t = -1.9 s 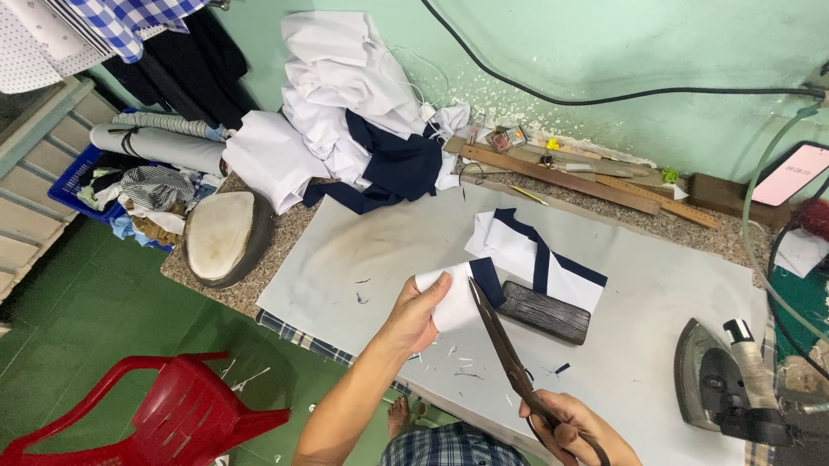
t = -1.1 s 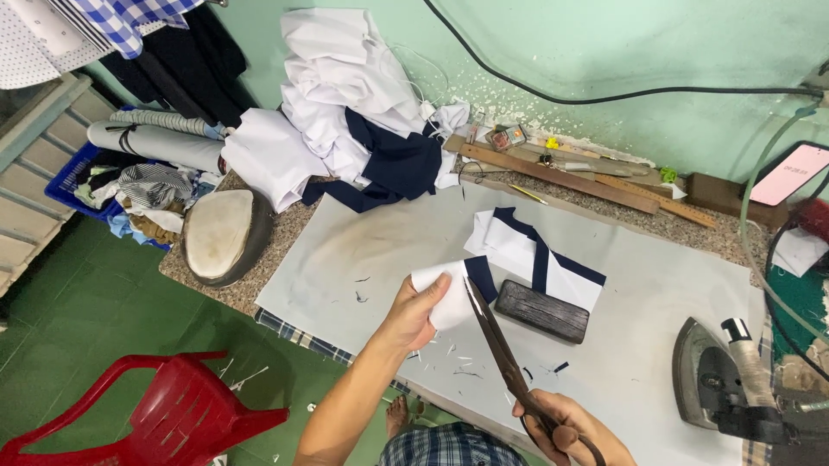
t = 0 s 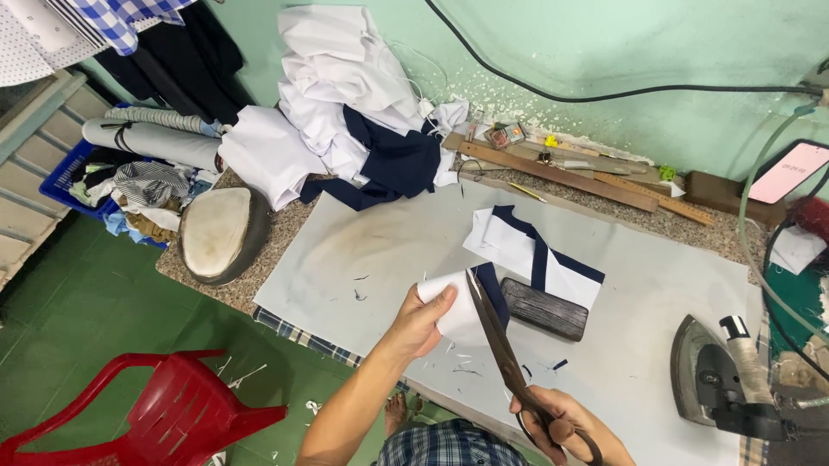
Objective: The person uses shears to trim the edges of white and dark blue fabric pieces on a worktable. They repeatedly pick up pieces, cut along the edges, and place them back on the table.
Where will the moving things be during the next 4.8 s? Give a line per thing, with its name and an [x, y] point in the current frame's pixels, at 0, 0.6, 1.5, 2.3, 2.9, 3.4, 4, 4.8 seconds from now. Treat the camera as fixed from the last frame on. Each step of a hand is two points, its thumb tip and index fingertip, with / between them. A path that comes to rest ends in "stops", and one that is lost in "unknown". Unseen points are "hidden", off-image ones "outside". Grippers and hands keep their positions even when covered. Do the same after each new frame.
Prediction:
white fabric piece with navy band: [461, 302] [443, 271] [455, 298] [446, 293] [441, 279] [443, 282] [447, 289] [450, 292]
left hand: [452, 289]/[468, 282] [428, 256]/[440, 247] [445, 283]/[461, 282] [442, 264]/[462, 260] [436, 270]/[442, 266] [442, 275]/[449, 266] [447, 284]/[456, 273] [452, 294]/[459, 280]
right hand: [577, 417]/[508, 414] [537, 431]/[509, 421] [521, 406]/[506, 413] [568, 430]/[511, 430] [549, 420]/[503, 418] [579, 412]/[508, 421] [570, 411]/[510, 415] [544, 405]/[510, 416]

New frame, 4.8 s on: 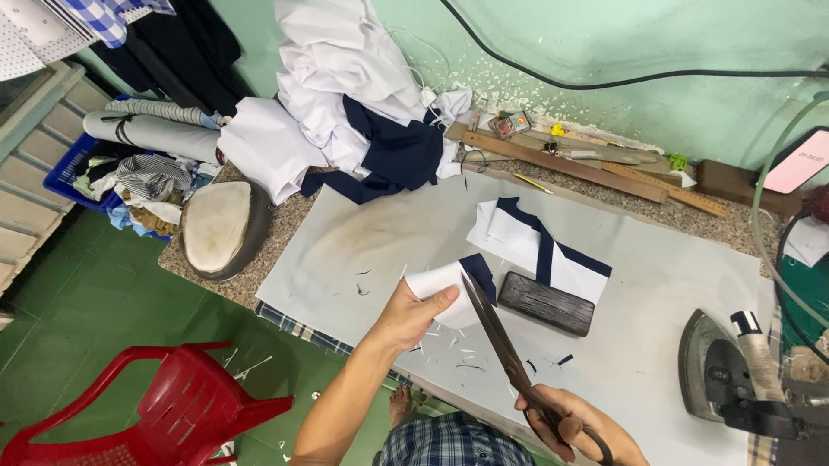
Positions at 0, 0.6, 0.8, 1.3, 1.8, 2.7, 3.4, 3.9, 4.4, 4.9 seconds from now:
large dark tailor's shears: [517, 373] [517, 368] [519, 371] [519, 368] [561, 278] [511, 382] [516, 379] [516, 379] [512, 383] [516, 376]
white fabric piece with navy band: [452, 289] [454, 291] [453, 273] [456, 281] [476, 298] [450, 276] [450, 282] [451, 281] [449, 279] [453, 289]
left hand: [454, 291]/[461, 276] [459, 299]/[467, 284] [461, 296]/[459, 284] [467, 306]/[460, 301] [493, 335]/[498, 311] [433, 255]/[451, 259] [454, 284]/[461, 269] [454, 286]/[463, 267] [449, 283]/[458, 264] [456, 294]/[464, 272]
right hand: [548, 404]/[513, 414] [567, 409]/[516, 411] [585, 409]/[512, 411] [531, 404]/[517, 407] [517, 341]/[540, 307] [547, 426]/[509, 424] [577, 415]/[516, 421] [542, 409]/[514, 417] [533, 425]/[511, 424] [588, 416]/[512, 417]

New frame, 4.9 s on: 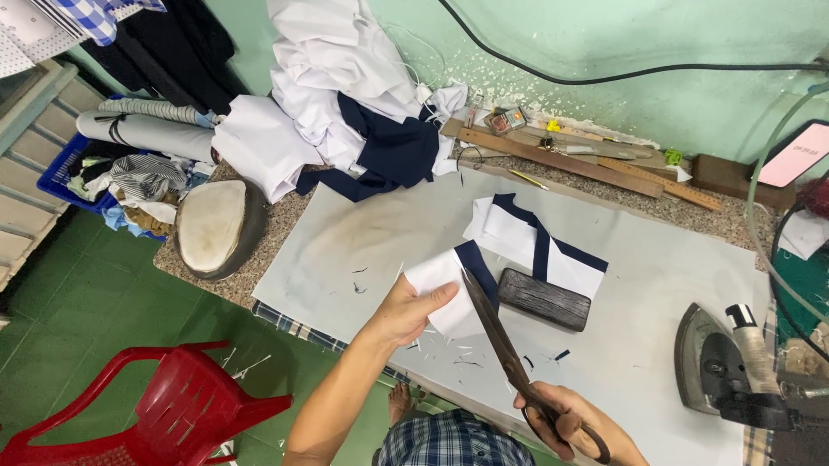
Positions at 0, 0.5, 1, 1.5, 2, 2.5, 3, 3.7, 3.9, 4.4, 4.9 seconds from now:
large dark tailor's shears: [514, 370] [513, 356] [504, 339] [506, 347] [508, 353] [507, 353] [508, 363] [506, 354] stops
white fabric piece with navy band: [451, 285] [451, 278] [451, 260] [443, 254] [448, 267] [451, 274] [448, 264] [450, 275] stops
left hand: [453, 289]/[461, 267] [441, 261]/[455, 260] [433, 239]/[449, 242] [434, 241]/[442, 240] [435, 247]/[447, 246] [438, 253]/[451, 252] [432, 250]/[446, 248] [437, 260]/[451, 259] [436, 261]/[449, 258] [434, 260]/[444, 256] [429, 259]/[442, 255]
right hand: [586, 409]/[510, 412] [535, 395]/[515, 395] [552, 369]/[497, 373] [550, 385]/[503, 385] [569, 392]/[505, 391] [560, 390]/[502, 390] [565, 406]/[503, 400] [558, 393]/[499, 390] [551, 395]/[499, 390] [562, 399]/[499, 396] [554, 397]/[503, 391]

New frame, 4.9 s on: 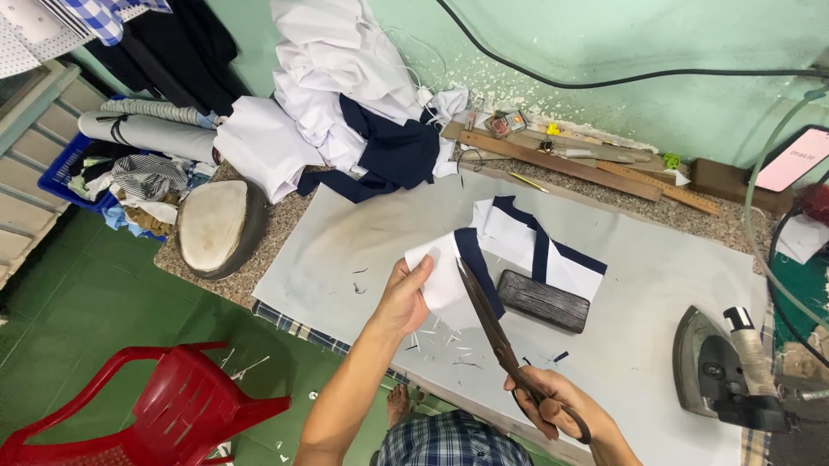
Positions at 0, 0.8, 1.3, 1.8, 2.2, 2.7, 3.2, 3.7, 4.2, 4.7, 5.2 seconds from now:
left hand: [430, 259]/[443, 255] [442, 267]/[454, 259] [448, 278]/[462, 270] [444, 267]/[456, 261] [442, 272]/[455, 265] [433, 262]/[443, 251] [442, 270]/[452, 260] [447, 276]/[453, 269] [441, 265]/[450, 259] [446, 271]/[451, 259] [447, 274]/[455, 265]
right hand: [553, 396]/[502, 391] [533, 389]/[500, 393] [541, 397]/[501, 391] [561, 401]/[502, 394] [542, 397]/[502, 395] [527, 395]/[500, 394] [520, 393]/[501, 389] [528, 382]/[500, 391] [544, 395]/[494, 390] stops

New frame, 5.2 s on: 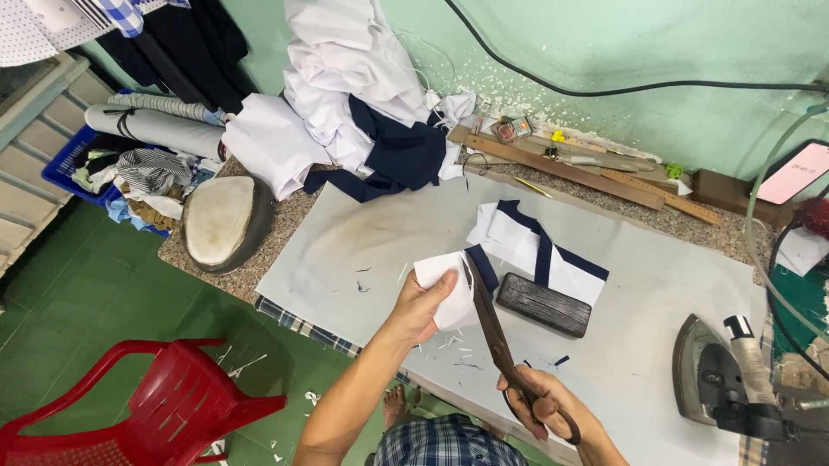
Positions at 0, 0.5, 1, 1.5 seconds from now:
large dark tailor's shears: [500, 355] [499, 354] [522, 342] [539, 271]
white fabric piece with navy band: [455, 286] [451, 286] [434, 266] [465, 293]
left hand: [452, 274]/[461, 266] [449, 273]/[458, 266] [420, 243]/[432, 237] [458, 265]/[471, 270]
right hand: [548, 398]/[493, 391] [538, 401]/[495, 388] [563, 405]/[514, 376] [492, 324]/[515, 299]

